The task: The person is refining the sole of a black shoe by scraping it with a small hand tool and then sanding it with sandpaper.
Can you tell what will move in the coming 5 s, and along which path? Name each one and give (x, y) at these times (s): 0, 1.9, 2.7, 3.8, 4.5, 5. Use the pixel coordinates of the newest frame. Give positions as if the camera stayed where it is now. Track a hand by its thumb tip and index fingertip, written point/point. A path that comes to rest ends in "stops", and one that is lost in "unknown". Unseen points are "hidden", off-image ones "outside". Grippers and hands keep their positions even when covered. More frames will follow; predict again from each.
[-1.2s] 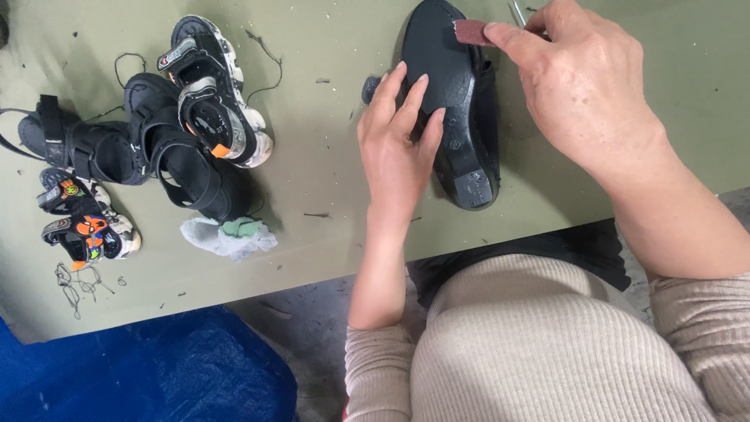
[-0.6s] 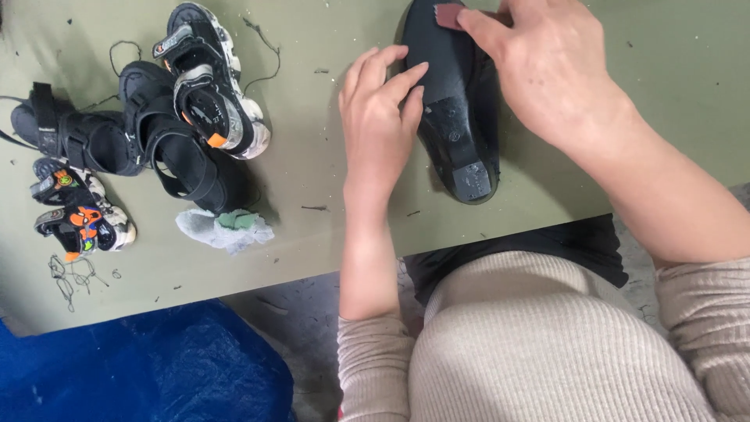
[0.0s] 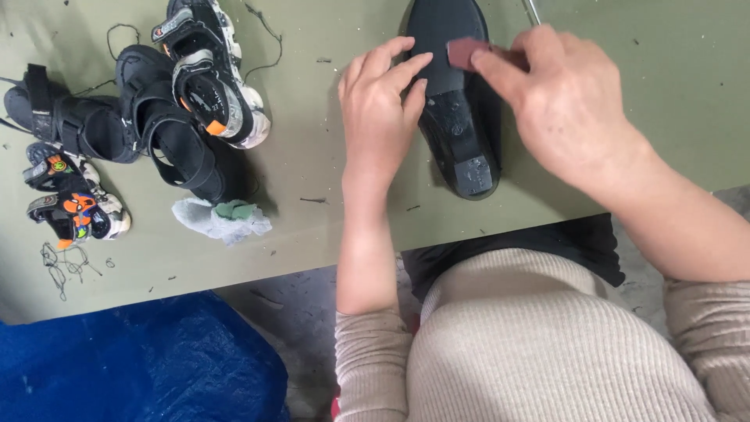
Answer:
reddish-brown sandpaper roll: (469, 54) outside (471, 63) (465, 49) (472, 56) (478, 62)
left hand: (416, 83)/(429, 57) (415, 123)/(444, 87) (398, 80)/(411, 24) (384, 84)/(404, 11) (453, 116)/(451, 79) (454, 119)/(449, 81)
right hand: (513, 59)/(479, 55) outside (549, 50)/(489, 55) (513, 52)/(473, 40) unknown

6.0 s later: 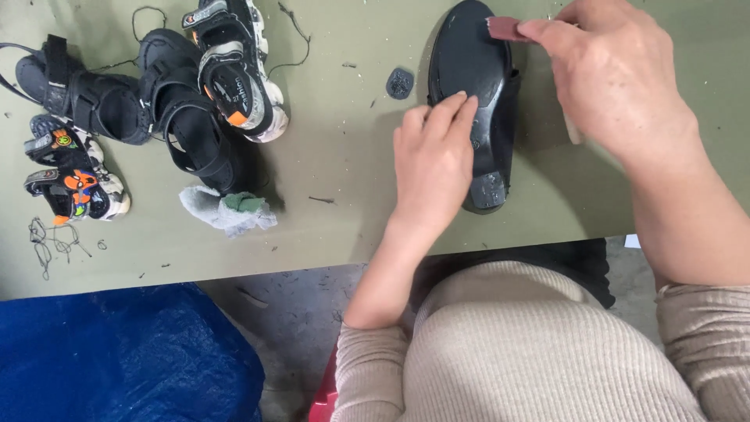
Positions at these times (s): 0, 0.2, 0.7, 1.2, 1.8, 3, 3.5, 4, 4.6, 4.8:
reddish-brown sandpaper roll: (506, 29) (511, 36) (481, 83) (535, 101) (555, 81) (478, 71) (465, 57) (453, 43) (486, 55) (496, 59)
left hand: (456, 129)/(468, 101) (433, 101)/(466, 55) (413, 97)/(444, 34) (462, 114)/(467, 51) (473, 104)/(466, 62) (411, 83)/(432, 27) (408, 89)/(402, 41) (472, 126)/(473, 93) (478, 123)/(484, 100) (480, 123)/(485, 98)
right hand: (575, 49)/(526, 32) (572, 49)/(537, 35) (536, 92)/(498, 84) (587, 115)/(555, 101) (612, 98)/(577, 81) (471, 85)/(483, 80) unknown

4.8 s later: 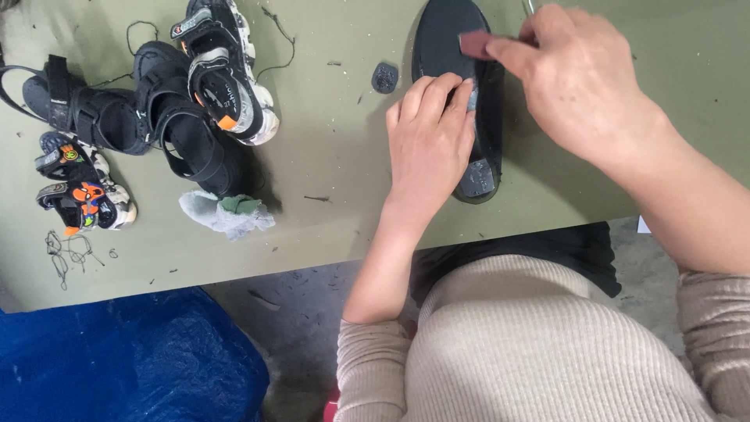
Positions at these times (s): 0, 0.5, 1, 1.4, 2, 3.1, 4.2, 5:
reddish-brown sandpaper roll: (477, 45) (468, 40) (470, 30) (471, 21) (478, 52) (464, 51) (524, 38) (465, 37)
left hand: (465, 110)/(468, 85) (458, 116)/(470, 85) (452, 120)/(468, 90) (438, 120)/(466, 79) (420, 92)/(434, 41) (445, 108)/(427, 38) (457, 93)/(434, 26) (423, 51)/(435, 32)
right hand: (527, 44)/(482, 36) (511, 53)/(479, 44) unknown

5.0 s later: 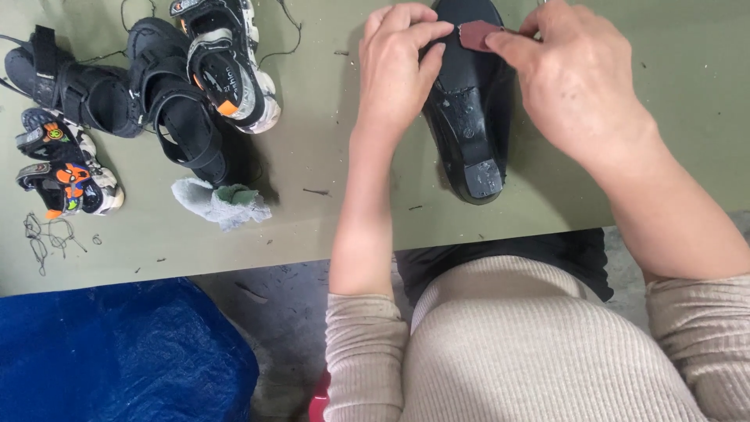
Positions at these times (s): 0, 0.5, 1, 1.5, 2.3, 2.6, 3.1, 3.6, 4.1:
reddish-brown sandpaper roll: (478, 35) (463, 77) (471, 116) (524, 106) (655, 38) (654, 32) (680, 45) stops
left hand: (435, 47)/(449, 28) (433, 48)/(448, 29) (435, 49)/(448, 30) (420, 113)/(426, 92) (406, 93)/(396, 60) (405, 81)/(398, 52) (393, 70)/(389, 43) (385, 67)/(390, 40) (393, 73)/(394, 43)
right hand: (522, 43)/(488, 35) (488, 78)/(473, 78) (516, 120)/(488, 114) (574, 120)/(547, 106) (664, 62)/(660, 45) (658, 64)/(655, 16) (743, 45)/outside outside outside

